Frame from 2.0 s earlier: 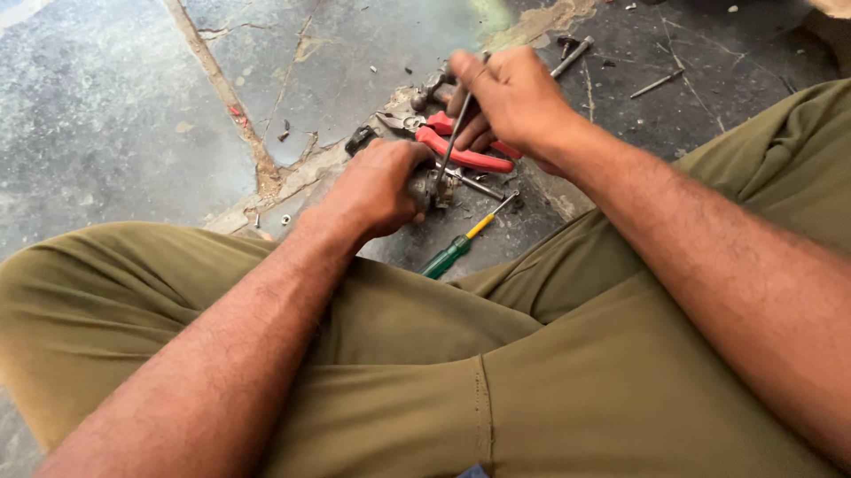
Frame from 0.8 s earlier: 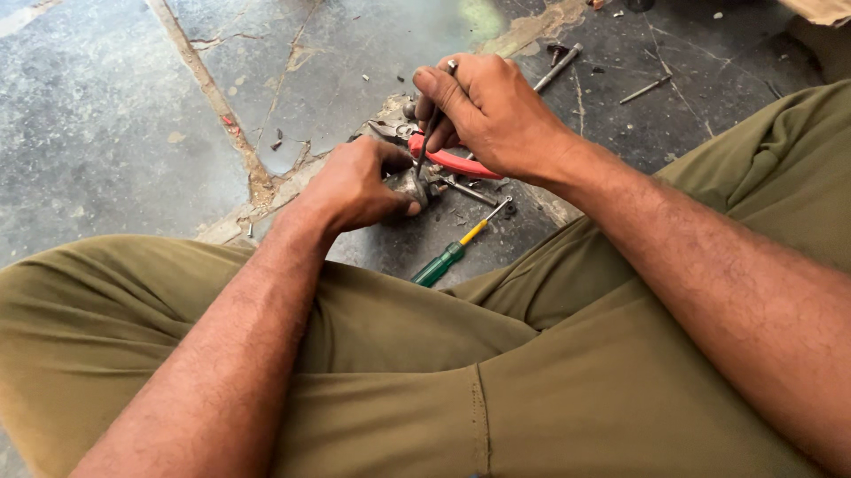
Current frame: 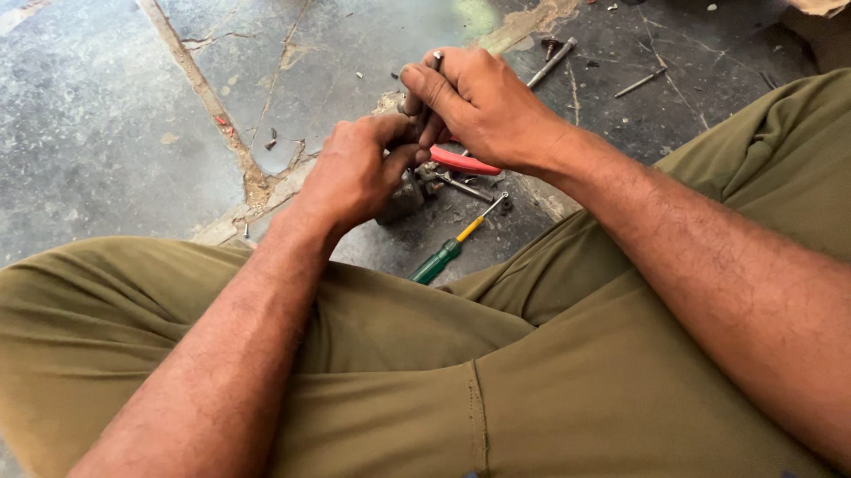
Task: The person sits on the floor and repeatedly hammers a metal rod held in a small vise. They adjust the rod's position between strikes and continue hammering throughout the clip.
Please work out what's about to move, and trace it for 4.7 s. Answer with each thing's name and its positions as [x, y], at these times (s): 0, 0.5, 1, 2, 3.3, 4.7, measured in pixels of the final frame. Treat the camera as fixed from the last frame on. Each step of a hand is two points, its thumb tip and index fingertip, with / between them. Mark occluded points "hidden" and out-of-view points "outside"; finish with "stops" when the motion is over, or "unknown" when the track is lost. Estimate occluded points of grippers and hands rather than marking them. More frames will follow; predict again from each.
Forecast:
thin metal punch rod: [423, 114] [415, 106] [413, 110] [403, 118] [410, 116] [398, 117]
wooden-handled ball-peen hammer: hidden [480, 117] [497, 132] [553, 137] [553, 126] [582, 115]
left hand: [419, 151]/[419, 137] [420, 151]/[412, 142] [421, 150]/[407, 142] [417, 157]/[409, 135] [416, 158]/[415, 136] [412, 153]/[399, 139]
right hand: [411, 74]/[424, 111] [466, 131]/[486, 91] [450, 92]/[490, 101] [484, 125]/[473, 41] [486, 112]/[476, 10] [521, 65]/outside

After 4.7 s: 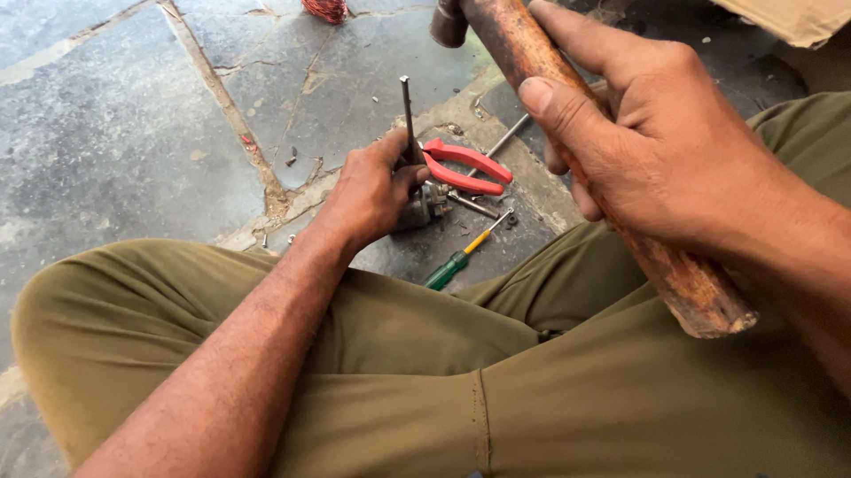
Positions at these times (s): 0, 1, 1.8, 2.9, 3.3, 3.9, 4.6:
thin metal punch rod: [411, 135] [423, 146] [412, 134] [429, 146] [431, 150] [431, 143] [416, 143]
wooden-handled ball-peen hammer: [585, 139] [734, 117] [599, 143] [598, 145] [598, 156] [576, 166] [599, 138]
left hand: [423, 170]/[412, 157] [427, 180]/[422, 161] [424, 167]/[413, 154] [418, 173]/[431, 157] [425, 180]/[436, 160] [428, 177]/[422, 159] [418, 179]/[404, 169]
right hand: [527, 93]/outside [513, 129]/[498, 56] [555, 77]/[530, 1] [549, 121]/[555, 23] [525, 151]/[518, 73] [529, 127]/[517, 70] [525, 141]/[516, 114]

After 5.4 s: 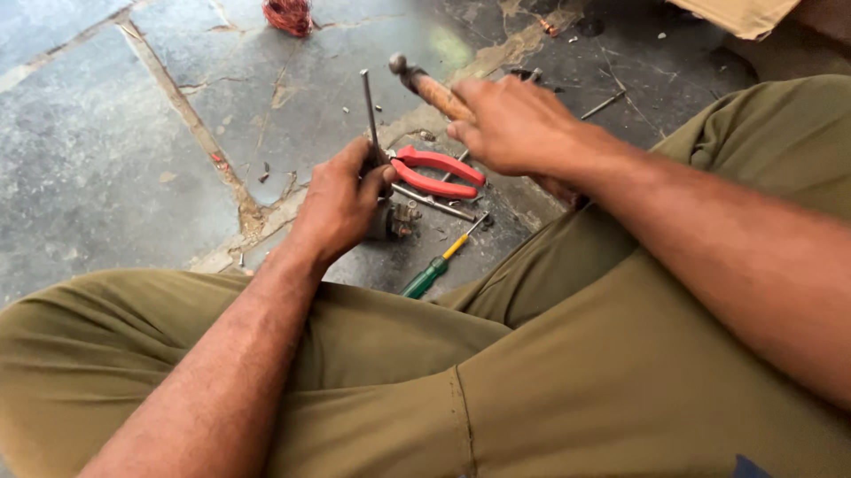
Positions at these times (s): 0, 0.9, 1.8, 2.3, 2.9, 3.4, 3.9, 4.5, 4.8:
thin metal punch rod: [374, 133] [412, 135] [407, 121] [407, 141] [417, 116] [413, 162] [460, 182] [412, 187] [408, 179]
wooden-handled ball-peen hammer: [481, 129] [397, 120] stops
cylindrical metal motor part: [386, 220] [385, 204] [385, 217] [389, 216] [359, 160] [366, 168] [377, 171] [371, 164] [368, 167]
left hand: [389, 170]/[378, 168] [396, 244]/[386, 189] [389, 256]/[374, 193] [406, 265]/[361, 219] [393, 191]/[372, 193] [403, 197]/[352, 179] [405, 207]/[371, 208] [392, 196]/[356, 181] [388, 198]/[345, 161]
right hand: [450, 130]/[465, 105] [414, 101]/[406, 136] [406, 117]/[413, 100] [399, 132]/[413, 121] [411, 114]/[414, 111] [417, 138]/[409, 176] [437, 174]/[417, 191] [421, 191]/[408, 172] [415, 179]/[408, 190]

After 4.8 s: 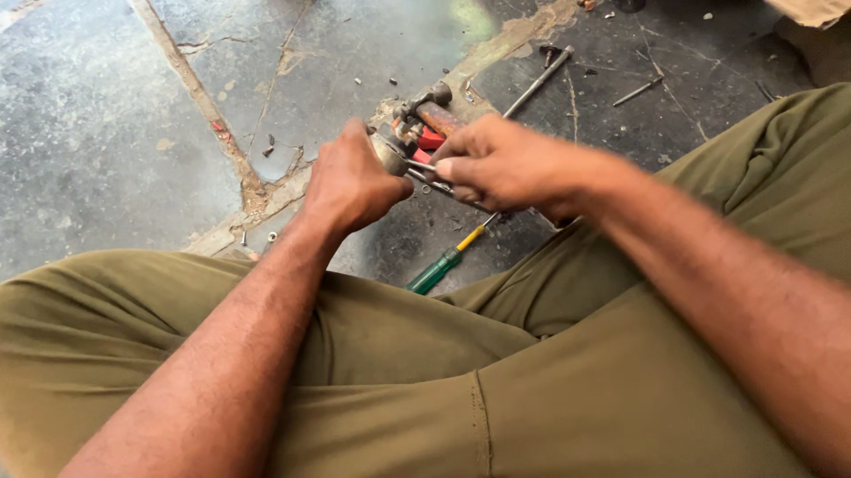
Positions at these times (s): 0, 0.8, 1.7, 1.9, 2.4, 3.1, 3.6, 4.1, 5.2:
thin metal punch rod: [428, 167] [452, 152] [399, 116] [390, 113] [397, 127] [398, 134] [401, 140] [401, 138] [384, 123]
wooden-handled ball-peen hammer: [452, 127] [452, 127] [452, 127] [498, 128] [500, 136] hidden hidden hidden hidden
cylindrical metal motor part: [388, 154] [410, 192] [407, 207] stops
left hand: [406, 186]/[363, 148] [415, 236]/[404, 176] [413, 139]/[419, 138] [401, 147]/[402, 145] [407, 151]/[396, 146] [409, 155]/[390, 151] [409, 160]/[395, 153] [411, 160]/[391, 154] [400, 146]/[389, 146]
right hand: [436, 168]/[427, 179] [477, 149]/[458, 134] [468, 136]/[490, 98] [479, 157]/[500, 112] [462, 121]/[500, 141] [498, 129]/[504, 46] [523, 68]/[527, 19] [514, 106]/[510, 29] [512, 135]/[502, 66]

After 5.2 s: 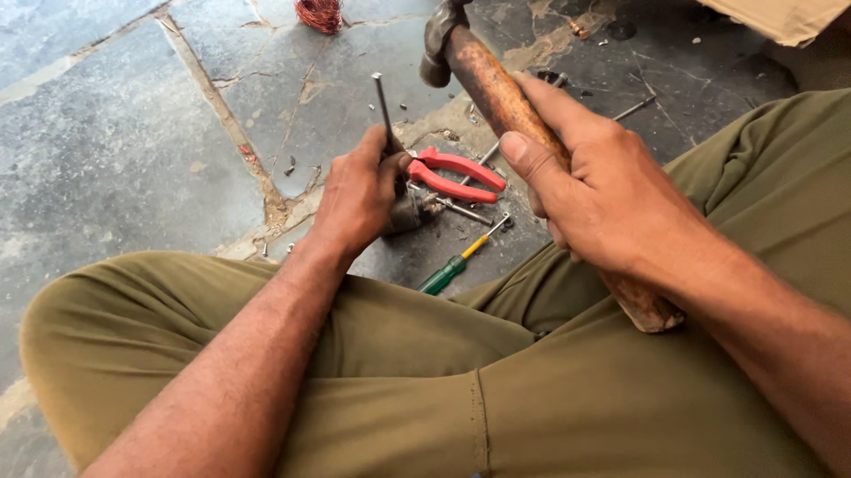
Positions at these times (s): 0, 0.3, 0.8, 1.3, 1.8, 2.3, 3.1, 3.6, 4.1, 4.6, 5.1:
thin metal punch rod: [390, 133] [408, 141] [415, 147] [412, 148] [399, 133] [414, 140] [415, 143] [412, 143] [402, 143] [412, 154] [412, 155]
wooden-handled ball-peen hammer: [535, 143] [530, 144] [535, 151] [527, 158] [537, 142] [537, 148] [538, 139] [537, 143] [569, 141] [555, 144] [695, 116]
left hand: [405, 155]/[394, 156] [418, 165]/[399, 160] [423, 171]/[402, 167] [417, 170]/[401, 165] [409, 162]/[398, 159] [419, 168]/[407, 155] [417, 174]/[403, 166] [415, 176]/[397, 174] [410, 172]/[400, 169] [415, 178]/[403, 173] [414, 181]/[401, 175]
right hand: [512, 144]/[502, 76] [505, 149]/[498, 84] [501, 150]/[495, 93] [501, 139]/[494, 62] [505, 135]/[502, 62] [502, 146]/[494, 83] [500, 150]/[506, 82] [510, 153]/[505, 97] [529, 136]/[519, 71] [510, 148]/[520, 69] [503, 129]/[490, 82]

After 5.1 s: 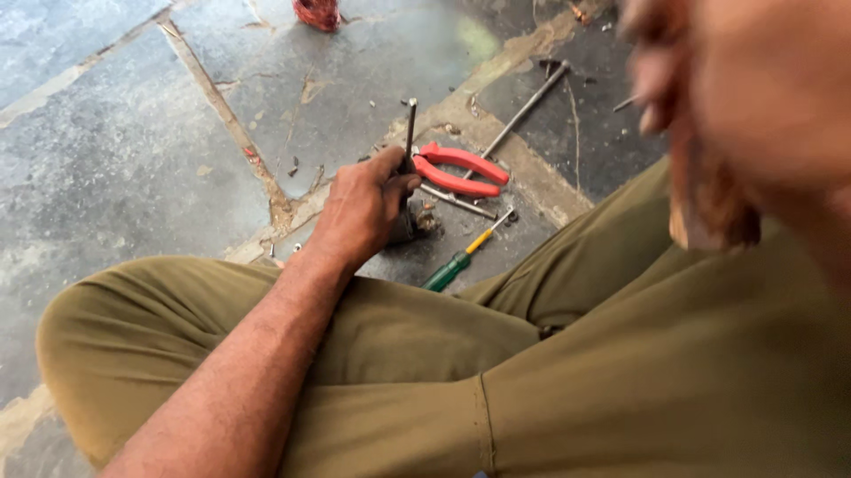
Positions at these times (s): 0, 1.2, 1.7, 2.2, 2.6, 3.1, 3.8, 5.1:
thin metal punch rod: [408, 151] [381, 120] [396, 117] [430, 109] [431, 97] [425, 103] [409, 133] [405, 137]
wooden-handled ball-peen hammer: [698, 113] [472, 135] [406, 108] [406, 108] [406, 108] [406, 108] [406, 108] [545, 139]
cylindrical metal motor part: [404, 224] [404, 224] [404, 224] [385, 220] [399, 187] [408, 208] stops
left hand: [412, 178]/[399, 172] [402, 158]/[386, 158] [411, 162]/[399, 153] [387, 254]/[390, 194] [411, 219]/[384, 168] [421, 183]/[407, 149] [421, 171]/[416, 158] [409, 169]/[405, 161]
right hand: [496, 124]/[482, 73] [464, 156]/[477, 127] [394, 123]/[400, 143] [428, 78]/[423, 104] [428, 82]/[433, 73] [420, 102]/[423, 53] [429, 96]/[445, 87] [497, 96]/[494, 19]

